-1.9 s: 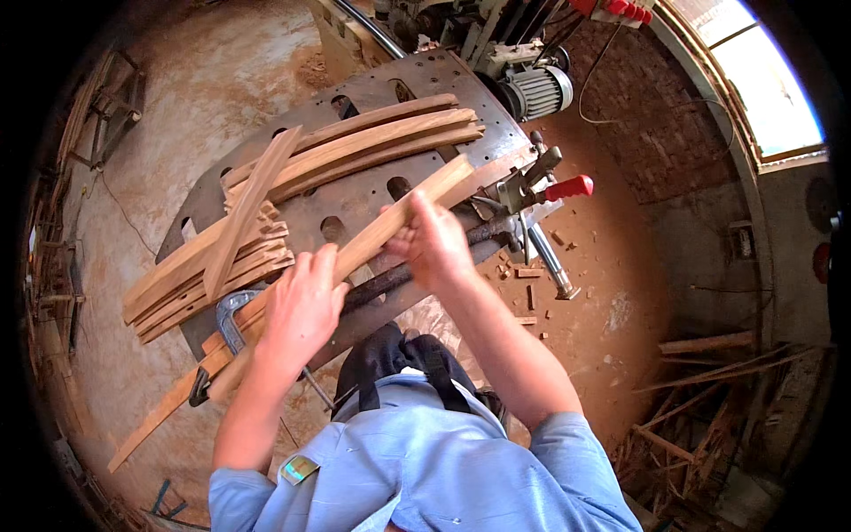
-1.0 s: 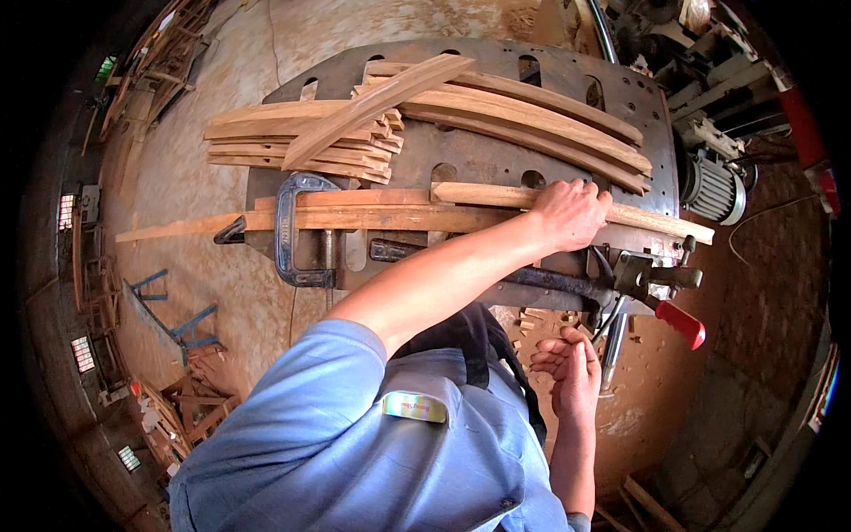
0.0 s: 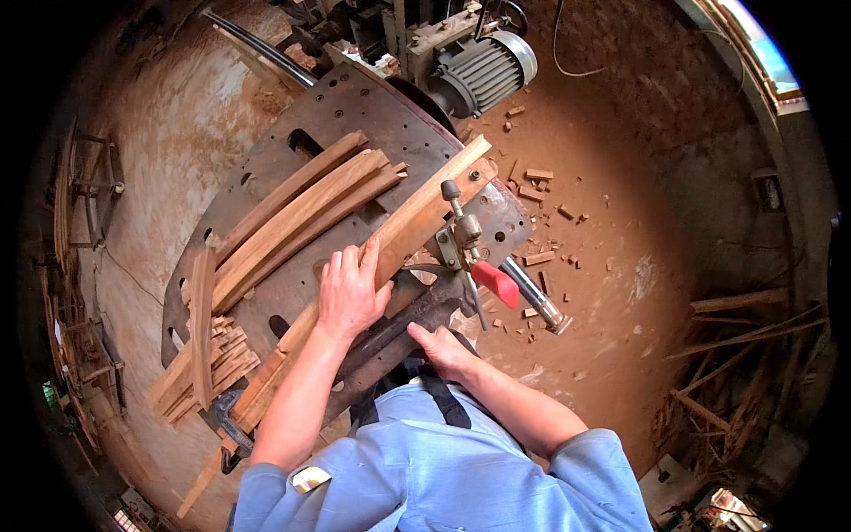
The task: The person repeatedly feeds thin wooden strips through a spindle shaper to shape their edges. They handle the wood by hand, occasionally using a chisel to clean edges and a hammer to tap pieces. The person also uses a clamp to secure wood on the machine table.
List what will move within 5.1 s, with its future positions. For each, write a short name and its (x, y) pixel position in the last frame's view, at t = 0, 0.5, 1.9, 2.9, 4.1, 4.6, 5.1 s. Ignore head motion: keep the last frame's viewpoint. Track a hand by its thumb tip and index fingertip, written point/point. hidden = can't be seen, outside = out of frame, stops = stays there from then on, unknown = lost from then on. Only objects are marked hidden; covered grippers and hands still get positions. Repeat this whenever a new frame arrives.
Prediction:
long curved wooden strip: (386, 233) (378, 229) (368, 227) (274, 321) (363, 492) (380, 514) outside
perforated metal sliding table: (332, 246) (326, 241) (317, 218) (307, 243) (321, 311) stops
left hand: (385, 286)/(373, 239) (378, 283)/(369, 237) (371, 243)/(355, 213) (283, 340)/(254, 336) (370, 494)/(353, 508) (404, 507)/(372, 511) outside
right hand: (407, 327)/(401, 326) (401, 329)/(394, 335) (390, 312)/(388, 310) (401, 304)/(394, 304) (470, 367)/(465, 362) outside/(363, 509) outside

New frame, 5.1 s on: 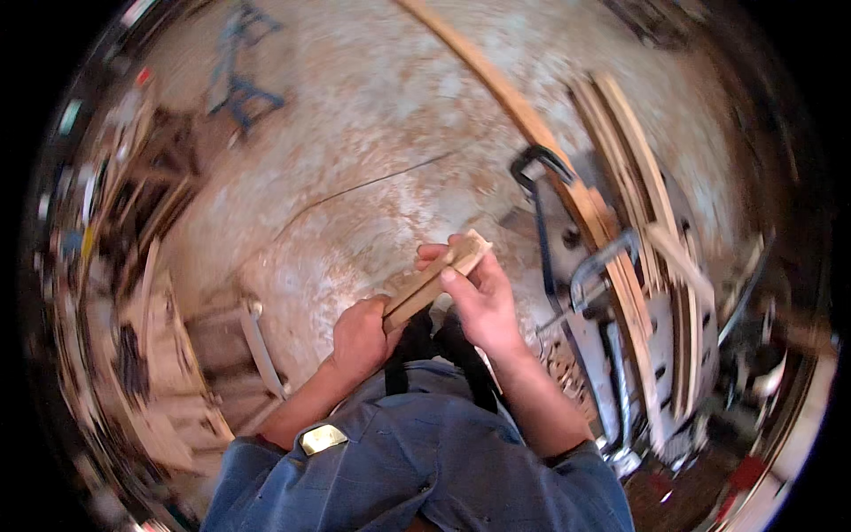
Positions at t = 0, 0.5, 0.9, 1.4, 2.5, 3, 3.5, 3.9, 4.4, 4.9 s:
long curved wooden strip: (419, 293) (370, 372) (298, 372) (233, 300) (108, 213) (107, 250) (102, 238) (103, 240) (102, 231) (135, 162)
chisel: hidden hidden hidden hidden hidden hidden (92, 219) (97, 223) (84, 200) (125, 101)
left hand: (405, 330)/(390, 304) (384, 368)/(368, 346) (310, 369)/(287, 345) (249, 314)/(238, 302) (108, 211)/(109, 216) (104, 247)/(109, 253) (100, 233)/(104, 240) (101, 233)/(105, 240) (101, 226)/(103, 235) (134, 163)/(135, 166)
right hand: (447, 274)/(451, 241) (399, 255)/(385, 274) (269, 260)/(271, 278) (207, 228)/(212, 248) (127, 153)/(131, 157) (106, 193)/(112, 193) (101, 209)/(104, 209) (99, 224)/(103, 220) (83, 201)/(85, 203) (128, 101)/(130, 103)

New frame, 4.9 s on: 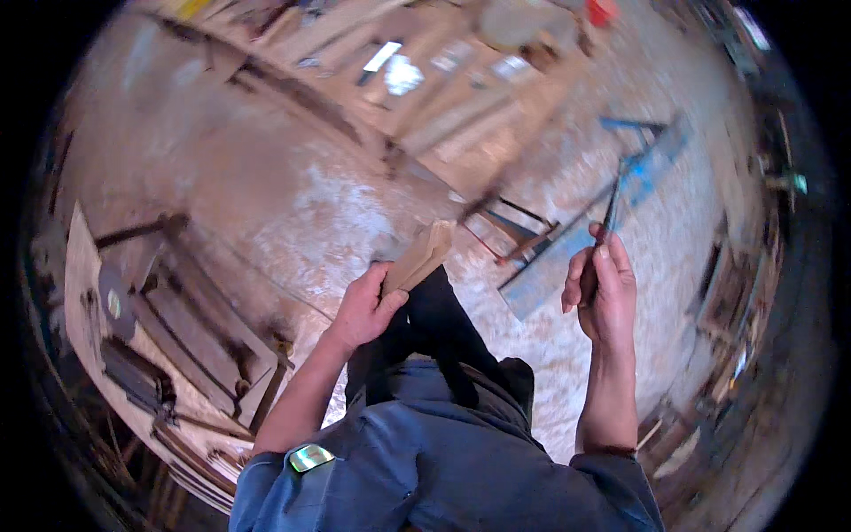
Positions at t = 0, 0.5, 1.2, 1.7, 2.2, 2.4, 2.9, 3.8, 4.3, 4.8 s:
long curved wooden strip: (406, 273) (492, 308) (475, 320) (477, 321) (478, 324) (478, 324) (479, 323) (480, 324) (476, 322) (434, 303)
chisel: (601, 246) (571, 317) (539, 323) (544, 312) (541, 311) (544, 311) (545, 310) (532, 315) (531, 317) (576, 291)
left hand: (403, 293)/(395, 264) (495, 316)/(480, 308) (482, 326)/(469, 318) (485, 327)/(471, 320) (485, 329)/(470, 321) (488, 328)/(472, 321) (489, 328)/(472, 322) (491, 326)/(474, 322) (489, 328)/(472, 323) (445, 314)/(420, 316)
right hand: (593, 242)/(581, 230) (566, 328)/(561, 320) (537, 330)/(530, 325) (543, 319)/(536, 316) (538, 317)/(535, 314) (541, 318)/(536, 316) (545, 317)/(539, 316) (528, 323)/(528, 317) (526, 325)/(526, 320) (571, 296)/(568, 295)

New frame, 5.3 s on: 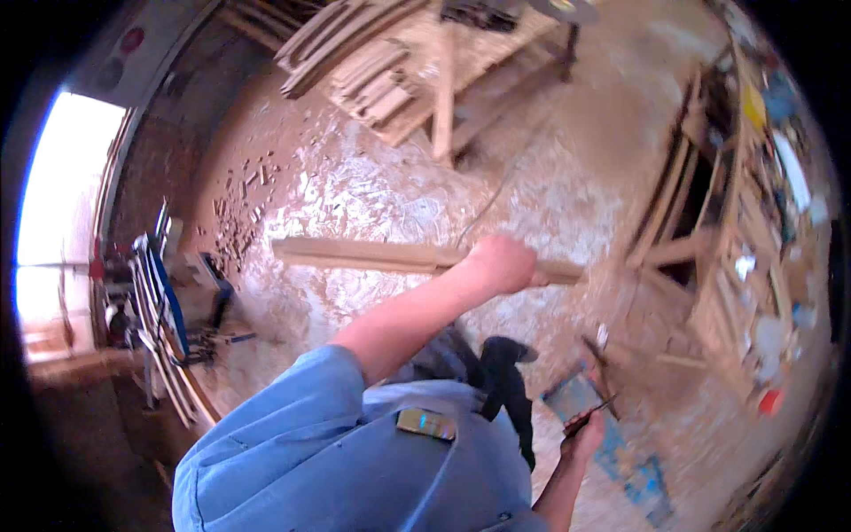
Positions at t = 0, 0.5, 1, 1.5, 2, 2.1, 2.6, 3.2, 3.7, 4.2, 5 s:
long curved wooden strip: (425, 259) (262, 265) (291, 242) (241, 211) (205, 268) (197, 274) (184, 336) (177, 332) (178, 332) stops
short mitered wooden piece: hidden hidden hidden hidden (138, 345) (138, 345) (138, 345) (152, 346) (151, 347) (155, 346) (137, 329)
chisel: (588, 416) (509, 248) (453, 82) (487, 73) hidden hidden hidden hidden hidden hidden hidden
left hand: (542, 284)/(516, 264) (333, 245)/(319, 250) (288, 252)/(289, 265) (239, 219)/(243, 220) (208, 267)/(209, 270) (200, 276)/(199, 279) (185, 328)/(185, 343) (174, 333)/(182, 343) (175, 335)/(185, 343) stops
right hand: (599, 409)/(589, 411) (511, 234)/(508, 243) (446, 89)/(448, 94) (474, 72)/(486, 69) (348, 71)/(358, 67) (295, 120)/(302, 118) (173, 276)/(178, 276) (150, 348)/(158, 342) (152, 349)/(155, 344) (155, 344)/(157, 339) (138, 322)/(140, 325)

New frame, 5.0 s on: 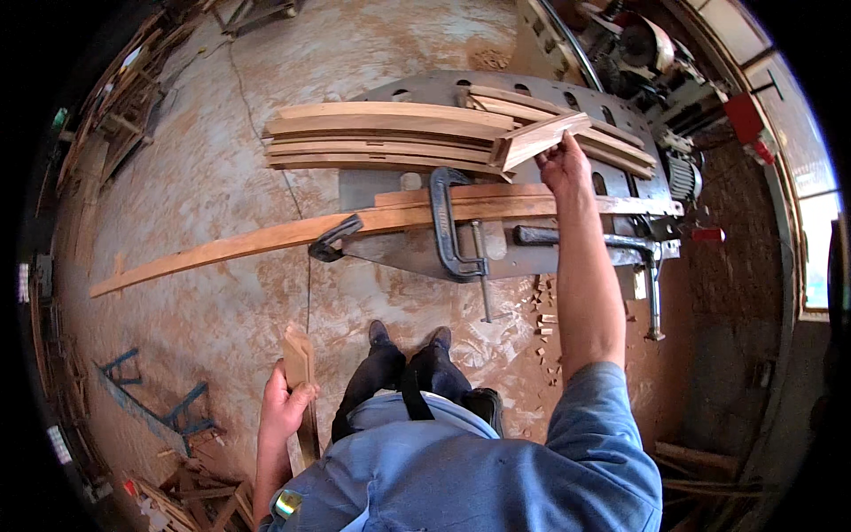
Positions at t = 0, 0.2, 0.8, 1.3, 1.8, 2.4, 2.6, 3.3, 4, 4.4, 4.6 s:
long curved wooden strip: (303, 392) (309, 381) (362, 322) (382, 322) (409, 297) (393, 305) (393, 310) (382, 399) (382, 403) (378, 400) (369, 400)
short mitered wooden piece: (540, 138) (549, 172) (552, 254) (551, 261) (534, 303) (486, 328) (483, 332) (494, 391) (499, 388) (493, 388) (490, 387)
left hand: (308, 382)/(302, 362) (319, 370)/(315, 348) (390, 330)/(383, 292) (403, 324)/(399, 300) (424, 318)/(395, 283) (404, 315)/(379, 303) (404, 321)/(378, 309) (423, 373)/(414, 372) (430, 385)/(415, 378) (427, 382)/(414, 375) (434, 376)/(427, 358)
right hand: (567, 130)/(558, 129) (576, 155)/(559, 149) (596, 228)/(579, 214) (559, 254)/(538, 234) (536, 295)/(519, 263) (488, 342)/(490, 301) (485, 348)/(489, 306) (479, 390)/(472, 377) (477, 394)/(482, 378) (473, 390)/(479, 379) (471, 389)/(475, 373)

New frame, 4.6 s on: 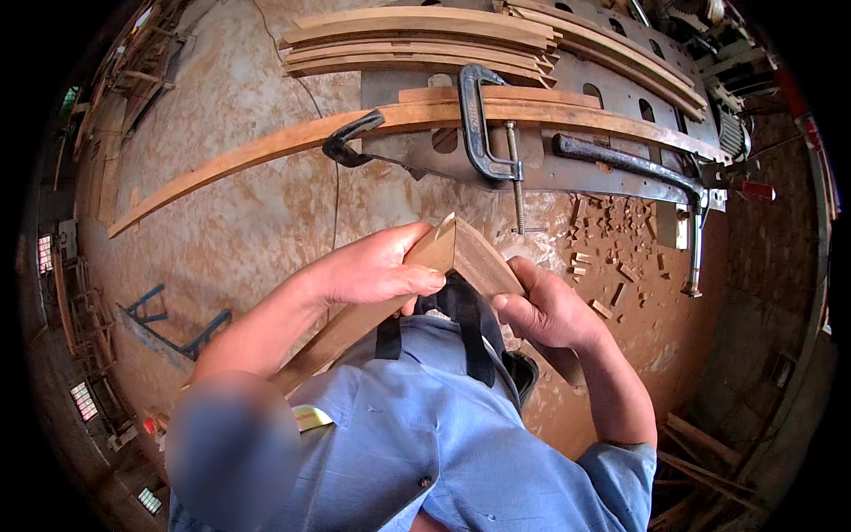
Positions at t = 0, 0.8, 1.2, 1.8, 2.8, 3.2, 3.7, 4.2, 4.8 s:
long curved wooden strip: (372, 306) (479, 60) (520, 53) (441, 52) (480, 4) outside outside (511, 19) (496, 22)
short mitered wooden piece: (515, 297) (604, 119) (629, 128) (621, 124) (639, 134) (640, 133) (645, 134) (647, 134) (642, 130)
black claw hammer: (636, 165) (636, 165) (644, 170) (642, 174) (674, 243) (650, 228) (722, 224) (762, 124) (692, 229)
left hand: (449, 279)/(445, 263) (608, 104)/(585, 77) (609, 108)/(600, 79) (585, 103)/(567, 65) (616, 69)/(589, 46) (616, 72)/(593, 43) (630, 79)/(610, 52) (637, 80)/(614, 53) (620, 75)/(595, 45)
right hand: (492, 302)/(500, 288) (580, 122)/(569, 91) (629, 146)/(626, 145) (649, 149)/(641, 154) (711, 249)/(697, 249) (701, 225)/(672, 225) (756, 242)/(743, 239) (806, 217)/(799, 198) (744, 220)/(719, 232)

